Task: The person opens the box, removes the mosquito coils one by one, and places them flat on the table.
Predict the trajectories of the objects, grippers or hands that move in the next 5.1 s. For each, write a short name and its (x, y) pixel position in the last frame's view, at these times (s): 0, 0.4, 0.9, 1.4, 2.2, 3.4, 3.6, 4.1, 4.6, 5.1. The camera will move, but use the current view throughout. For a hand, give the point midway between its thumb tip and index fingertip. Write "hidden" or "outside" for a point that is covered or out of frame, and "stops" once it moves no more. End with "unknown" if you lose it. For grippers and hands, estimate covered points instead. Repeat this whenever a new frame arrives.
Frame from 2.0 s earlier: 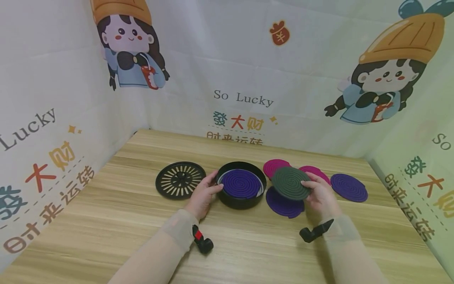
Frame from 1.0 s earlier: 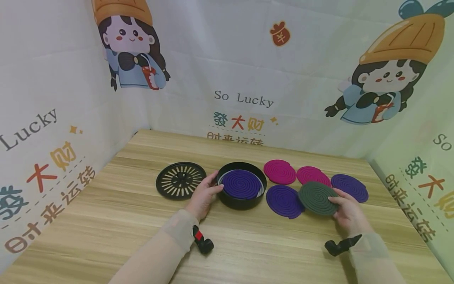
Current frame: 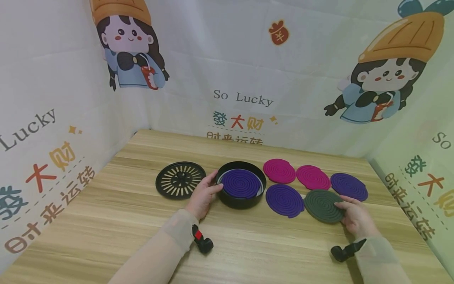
right hand: (321, 195) (322, 196) (327, 197) (332, 195) (278, 165) (241, 162) stops

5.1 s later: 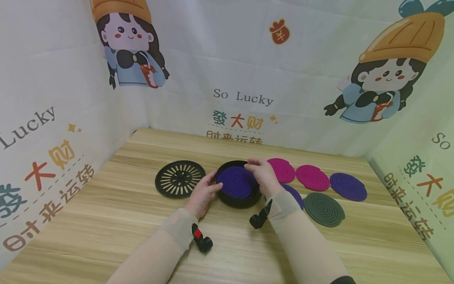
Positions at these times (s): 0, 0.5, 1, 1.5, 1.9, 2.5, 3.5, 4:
purple mosquito coil: (238, 182) (237, 181) (236, 181) (236, 181) (236, 181) (236, 181) (242, 178) (259, 174)
right hand: (240, 162) (239, 163) (237, 165) (236, 165) (237, 165) (236, 165) (245, 164) (261, 163)

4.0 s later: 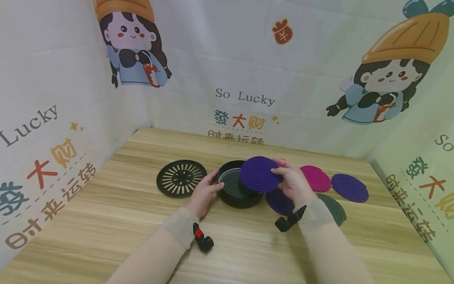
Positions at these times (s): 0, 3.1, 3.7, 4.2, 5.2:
purple mosquito coil: (260, 174) (369, 221) stops
right hand: (263, 163) (374, 212) (377, 210) unknown

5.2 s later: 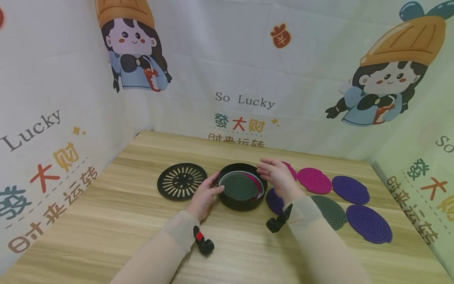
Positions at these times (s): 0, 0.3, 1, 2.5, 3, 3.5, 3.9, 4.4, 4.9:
right hand: (253, 161) (246, 163) (242, 167) (241, 168) stops

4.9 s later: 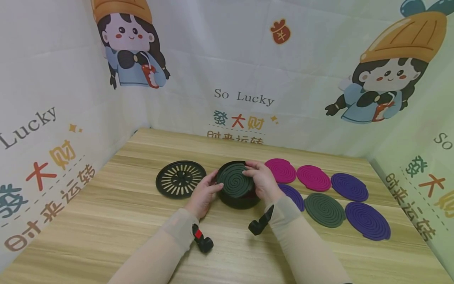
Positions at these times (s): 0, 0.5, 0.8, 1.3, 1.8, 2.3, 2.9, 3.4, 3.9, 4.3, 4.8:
green mosquito coil: (236, 181) (236, 181) (236, 180) (236, 179) (242, 177) (254, 177) (274, 186) (286, 198) (298, 214) (303, 228) (307, 236)
right hand: (238, 166) (236, 167) (236, 167) (238, 165) (244, 164) (256, 166) (275, 175) (286, 185) (295, 199) (298, 209) (300, 215)

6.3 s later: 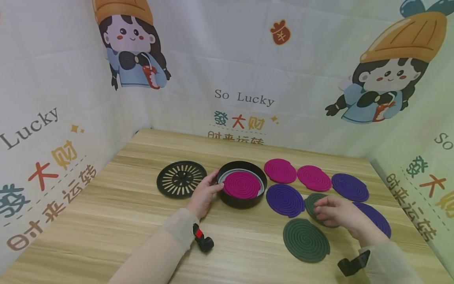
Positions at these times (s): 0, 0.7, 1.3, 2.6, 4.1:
right hand: (304, 203) (257, 171) (243, 162) (239, 167) (238, 168)

